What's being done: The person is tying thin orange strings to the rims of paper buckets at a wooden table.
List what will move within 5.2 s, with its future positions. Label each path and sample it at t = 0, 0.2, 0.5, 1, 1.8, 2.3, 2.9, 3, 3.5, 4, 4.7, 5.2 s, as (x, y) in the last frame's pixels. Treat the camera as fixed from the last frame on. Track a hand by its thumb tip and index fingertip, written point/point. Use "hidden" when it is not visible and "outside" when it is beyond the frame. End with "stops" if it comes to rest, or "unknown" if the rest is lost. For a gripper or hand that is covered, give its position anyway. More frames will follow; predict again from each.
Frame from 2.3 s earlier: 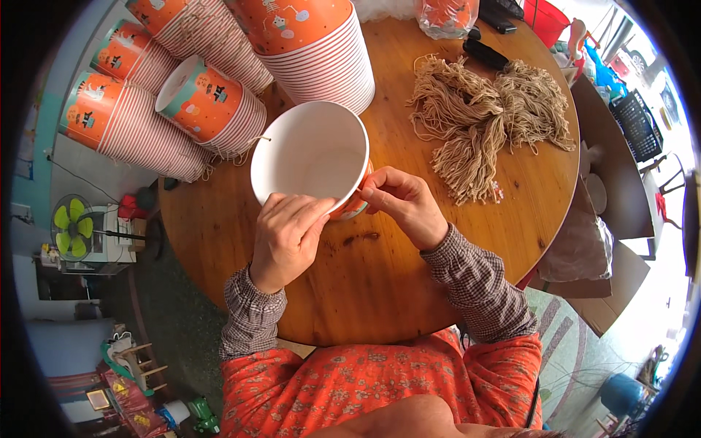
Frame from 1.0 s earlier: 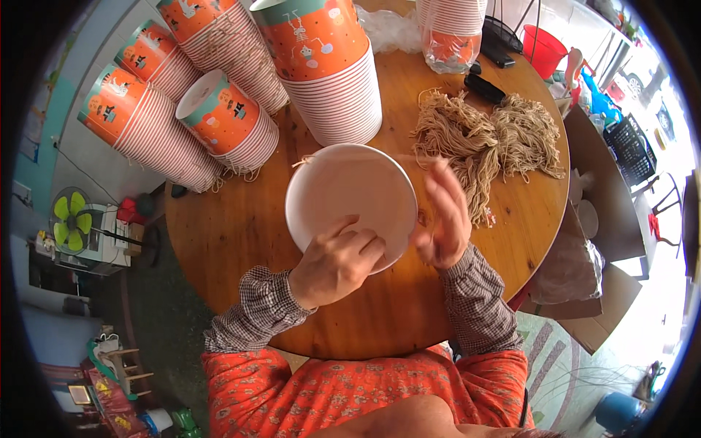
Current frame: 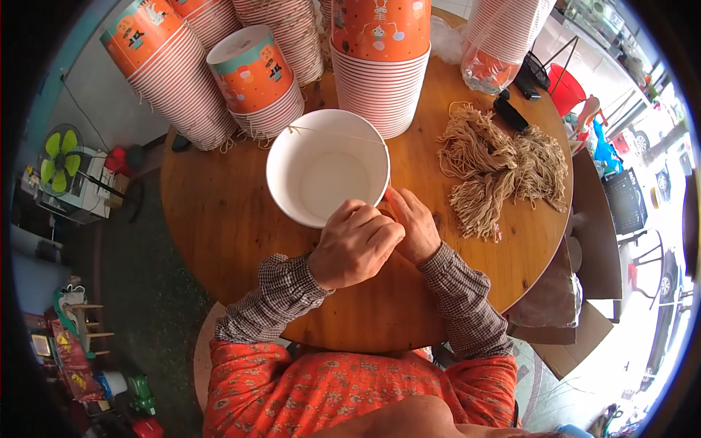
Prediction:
orange paper bucket: (329, 169) (305, 171) (328, 162) (331, 155) (330, 156) (326, 160) (326, 168) (322, 169) (326, 170) (371, 189) (373, 182) (376, 173)
thin tan string: (342, 135) (309, 165) (388, 170) (369, 143) (373, 140) (362, 143) (370, 163) (364, 180) (365, 175) (375, 195) (375, 192) (372, 169)
left hand: (390, 233)/(395, 229) (370, 199)/(370, 194) (373, 174)/(376, 171) (380, 160)/(385, 161) (360, 147)/(371, 148) (362, 154)/(367, 150) (360, 165)/(352, 159) (359, 164)/(351, 158) (355, 173)/(357, 164) (362, 180)/(356, 175) (373, 178)/(374, 184) (366, 168)/(369, 166)
right hand: (382, 216)/(383, 182) (378, 223)/(372, 203) (407, 188)/(403, 172) (386, 146)/(383, 126) (397, 142)/(394, 128) (380, 152)/(376, 144) (406, 153)/(407, 148) (397, 163)/(397, 159) (374, 168)/(367, 169) (389, 192)/(388, 187) (380, 168)/(378, 166) (379, 170)/(375, 173)

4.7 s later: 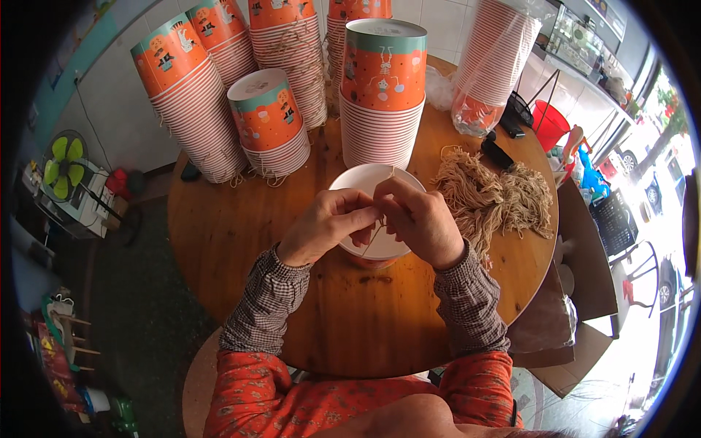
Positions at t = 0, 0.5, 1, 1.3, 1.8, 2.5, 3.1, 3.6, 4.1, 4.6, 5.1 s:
orange paper bucket: (378, 215) (380, 207) (383, 209) (383, 210) (381, 209) (388, 210) (389, 209) (390, 207) (392, 206) (393, 210) (407, 206)
thin tan string: (379, 223) (376, 204) (380, 207) (376, 201) (375, 198) (373, 199) (371, 197) (377, 200) (385, 196) (387, 201) (423, 203)
left hand: (378, 211)/(378, 217) (372, 202)/(374, 201) (373, 205)/(375, 200) (368, 196)/(366, 193) (367, 198)/(370, 193) (360, 192)/(371, 199) (359, 188)/(369, 191) (369, 197)/(374, 195) (376, 207)/(377, 205) (380, 207)/(381, 202) (368, 242)/(367, 240)
right hand: (383, 203)/(382, 201) (383, 204)/(379, 208) (384, 197)/(384, 200) (382, 197)/(384, 202) (380, 198)/(380, 200) (379, 196)/(379, 192) (380, 197)/(378, 187) (387, 195)/(386, 192) (398, 183)/(401, 180) (393, 191)/(396, 179) (475, 154)/(480, 147)

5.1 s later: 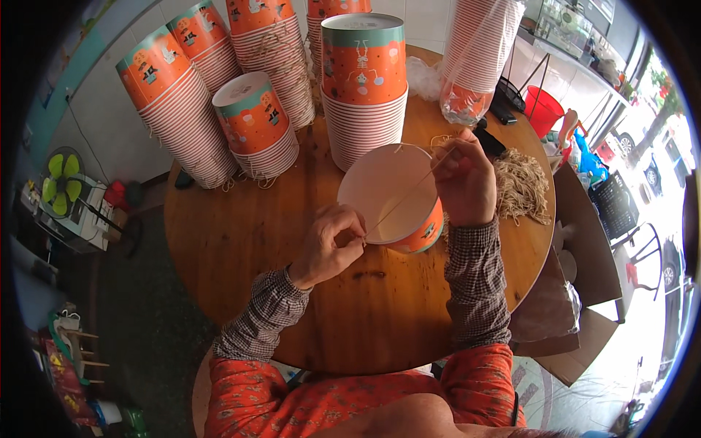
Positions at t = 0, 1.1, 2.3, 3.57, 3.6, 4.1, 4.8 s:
orange paper bucket: (393, 199) (276, 101) (246, 107) (252, 112) stops
orange paper bucket: (364, 60) (364, 60) (364, 60) (369, 53) (367, 50) (280, 105) (299, 173)
thin tan string: (407, 195) (224, 96) hidden hidden hidden hidden hidden
left hand: (356, 238)/(355, 235) (225, 148)/(230, 145) (248, 114)/(242, 95) (348, 30)/(341, 22) (344, 22)/(338, 13) (202, 114)/(219, 102) (293, 245)/(301, 240)
right hand: (458, 141)/(463, 133) (346, 243)/(330, 196) (357, 230)/(352, 200) (371, 131)/(369, 111) (367, 131)/(366, 110) (441, 163)/(442, 162) (425, 190)/(427, 189)

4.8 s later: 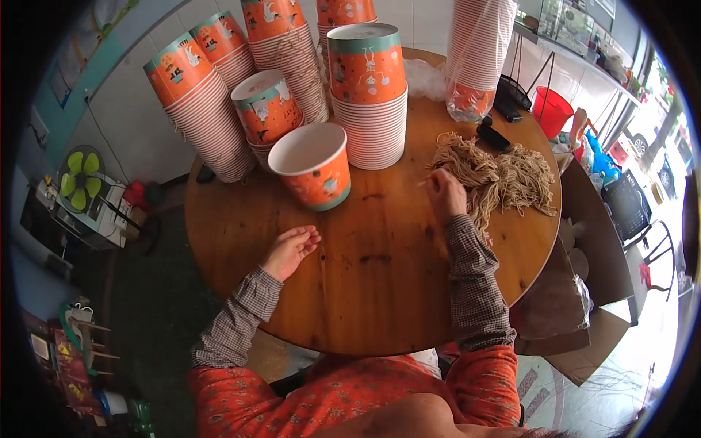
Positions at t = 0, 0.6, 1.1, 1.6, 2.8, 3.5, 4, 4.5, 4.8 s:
orange paper bucket: (312, 165) (312, 165) (312, 165) (312, 165) (312, 165) (312, 165) (306, 156) (342, 196) (343, 196)
thin tan string: (426, 182) (401, 212) (395, 216) (389, 221) (396, 219) (399, 218) (384, 210) (384, 202) (382, 204)
left hand: (305, 233)/(313, 228) (332, 212)/(347, 212) (344, 227)/(345, 225) (338, 224)/(342, 238) (344, 231)/(340, 232) (343, 232)/(340, 228) (355, 164)/(347, 139) (335, 233)/(334, 225) (336, 234)/(335, 227)
right hand: (430, 181)/(432, 181) (361, 233)/(360, 229) (352, 230)/(351, 229) (355, 237)/(357, 234) (357, 237)/(361, 232) (359, 235)/(364, 234) (386, 209)/(387, 210) (396, 205)/(394, 204) (390, 207)/(391, 202)

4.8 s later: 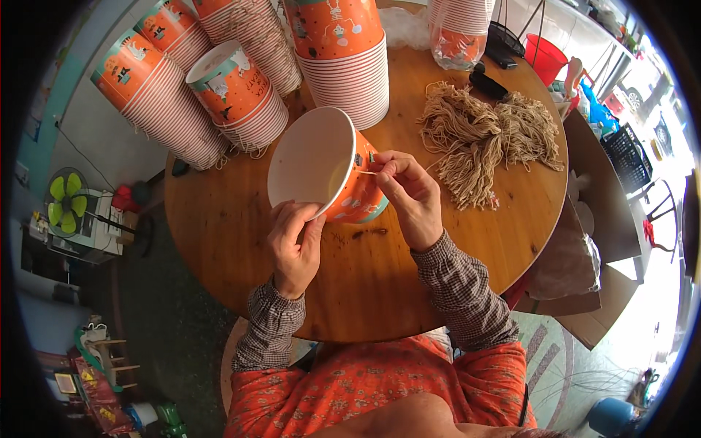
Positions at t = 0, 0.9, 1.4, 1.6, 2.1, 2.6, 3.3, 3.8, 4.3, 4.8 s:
orange paper bucket: (325, 168) (316, 176) (313, 176) (313, 177) (309, 182) (309, 182) (309, 182) (300, 190) (327, 186) (327, 186)
thin tan string: (372, 173) (365, 179) (363, 182) (363, 183) (360, 186) (364, 187) (357, 182) (389, 201) (355, 203) (368, 189)
left hand: (321, 215)/(319, 206) (316, 222)/(316, 214) (313, 222)/(312, 214) (314, 224)/(313, 216) (329, 212)/(330, 198) (346, 184)/(348, 181) (337, 167)/(341, 169) (330, 182)/(332, 184) (350, 196)/(355, 196) (358, 202)/(364, 205)
right hand: (381, 176)/(382, 169) (372, 184)/(375, 182) (369, 189)/(373, 188) (369, 188)/(373, 187) (364, 189)/(367, 182) (360, 192)/(363, 185) (365, 191)/(366, 186) (344, 235)/(340, 227) (368, 211)/(364, 204) (378, 185)/(380, 176)

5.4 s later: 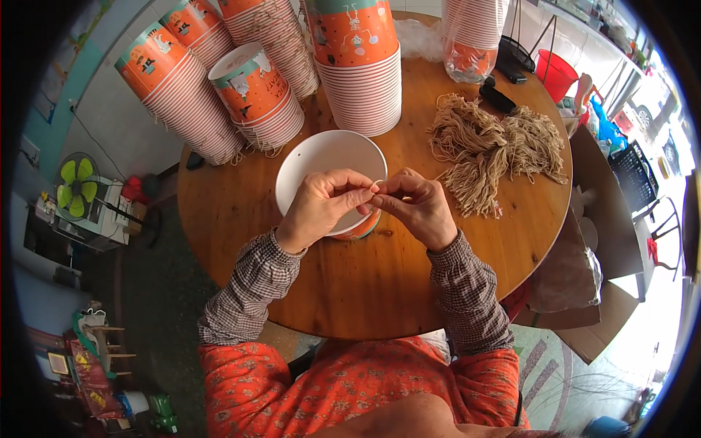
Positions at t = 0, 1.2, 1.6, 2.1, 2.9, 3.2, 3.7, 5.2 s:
right hand: (376, 202)/(376, 192) (397, 182)/(398, 176) (402, 179)/(405, 172) (387, 198)/(389, 190) (385, 190)/(385, 183) (386, 192)/(389, 185) (384, 197)/(389, 191) (386, 190)/(391, 180)

